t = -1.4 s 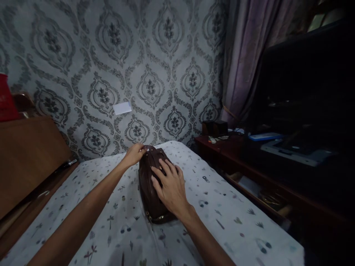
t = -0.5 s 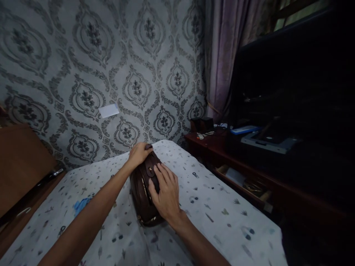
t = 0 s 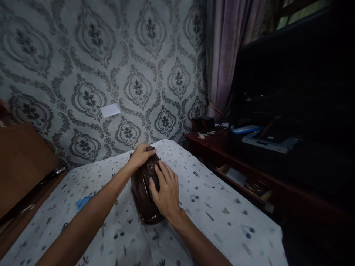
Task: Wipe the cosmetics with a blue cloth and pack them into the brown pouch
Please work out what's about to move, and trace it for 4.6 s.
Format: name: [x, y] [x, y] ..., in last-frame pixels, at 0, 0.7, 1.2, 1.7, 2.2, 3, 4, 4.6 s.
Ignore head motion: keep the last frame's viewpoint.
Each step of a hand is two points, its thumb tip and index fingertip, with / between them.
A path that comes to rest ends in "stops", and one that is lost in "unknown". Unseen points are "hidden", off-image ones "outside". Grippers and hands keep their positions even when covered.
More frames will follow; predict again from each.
left hand: [156, 150]/[152, 156] [135, 156]/[135, 158] [134, 159]/[136, 161] [143, 162]/[149, 154] [151, 158]/[153, 154] [149, 157]/[150, 159] [154, 163]/[151, 159] [152, 164]/[150, 159]
right hand: [154, 178]/[153, 166] [152, 180]/[145, 171] [151, 180]/[144, 173] [157, 178]/[157, 168] [160, 178]/[156, 172] [159, 178]/[157, 168] [165, 174]/[162, 164] [164, 173]/[162, 164]

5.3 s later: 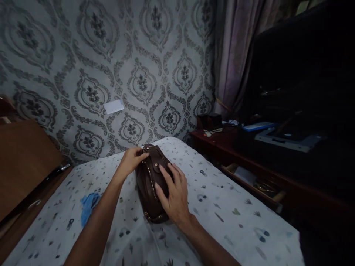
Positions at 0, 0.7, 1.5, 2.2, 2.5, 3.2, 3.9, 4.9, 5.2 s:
left hand: [147, 153]/[144, 159] [147, 161]/[141, 168] [148, 175]/[148, 165] [148, 167]/[150, 171] [159, 160]/[160, 154] [162, 155]/[159, 158] [163, 157]/[161, 159] [146, 169]/[146, 175] [149, 172]/[147, 179]
right hand: [159, 183]/[160, 167] [161, 183]/[157, 172] [157, 185]/[157, 173] [162, 183]/[162, 170] [169, 185]/[167, 174] [168, 186]/[167, 170] [168, 184]/[173, 168] [161, 189]/[168, 168] [160, 189]/[168, 168]

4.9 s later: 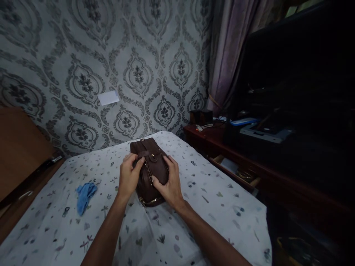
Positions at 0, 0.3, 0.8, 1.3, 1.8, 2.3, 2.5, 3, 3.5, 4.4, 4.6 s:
left hand: [143, 157]/[143, 163] [146, 160]/[143, 166] [161, 160]/[160, 149] [157, 160]/[160, 149] [162, 171]/[159, 149] [159, 172]/[159, 149] stops
right hand: [156, 175]/[163, 157] [155, 175]/[163, 156] [171, 168]/[171, 160] [172, 166]/[169, 161] [164, 174]/[168, 158] [169, 166]/[167, 159] [169, 167]/[167, 158] [169, 165]/[166, 160] [168, 165]/[167, 153] [171, 161]/[165, 147] [174, 156]/[171, 144]

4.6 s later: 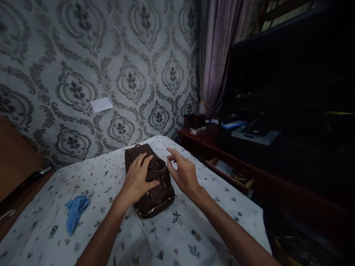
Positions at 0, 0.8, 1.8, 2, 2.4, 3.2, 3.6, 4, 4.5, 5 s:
left hand: [155, 180]/[153, 157] [154, 171]/[153, 157] [158, 156]/[154, 162] [158, 156]/[153, 162] [140, 163]/[135, 168] [141, 172]/[141, 178] [143, 175]/[144, 178] [157, 161]/[157, 159] [159, 159]/[158, 165] [162, 167]/[160, 172]
right hand: [169, 163]/[165, 151] [163, 186]/[166, 169] [161, 191]/[156, 175] [162, 191]/[155, 175] [159, 198]/[147, 184] [154, 198]/[144, 188] [157, 199]/[146, 190] [161, 191]/[161, 188] [161, 191]/[160, 186] [161, 191]/[163, 180]

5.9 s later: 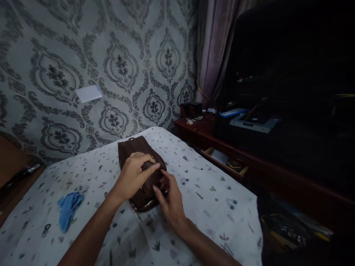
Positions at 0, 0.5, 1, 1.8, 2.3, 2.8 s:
left hand: [158, 163]/[156, 169] [135, 167]/[135, 165] [133, 170]/[133, 177] [139, 182]/[135, 193] [146, 175]/[150, 164] [154, 159]/[154, 158]
right hand: [157, 185]/[159, 171] [157, 186]/[157, 170] [157, 192]/[143, 183] [155, 193]/[142, 185] [160, 187]/[156, 179] [157, 185]/[159, 181]

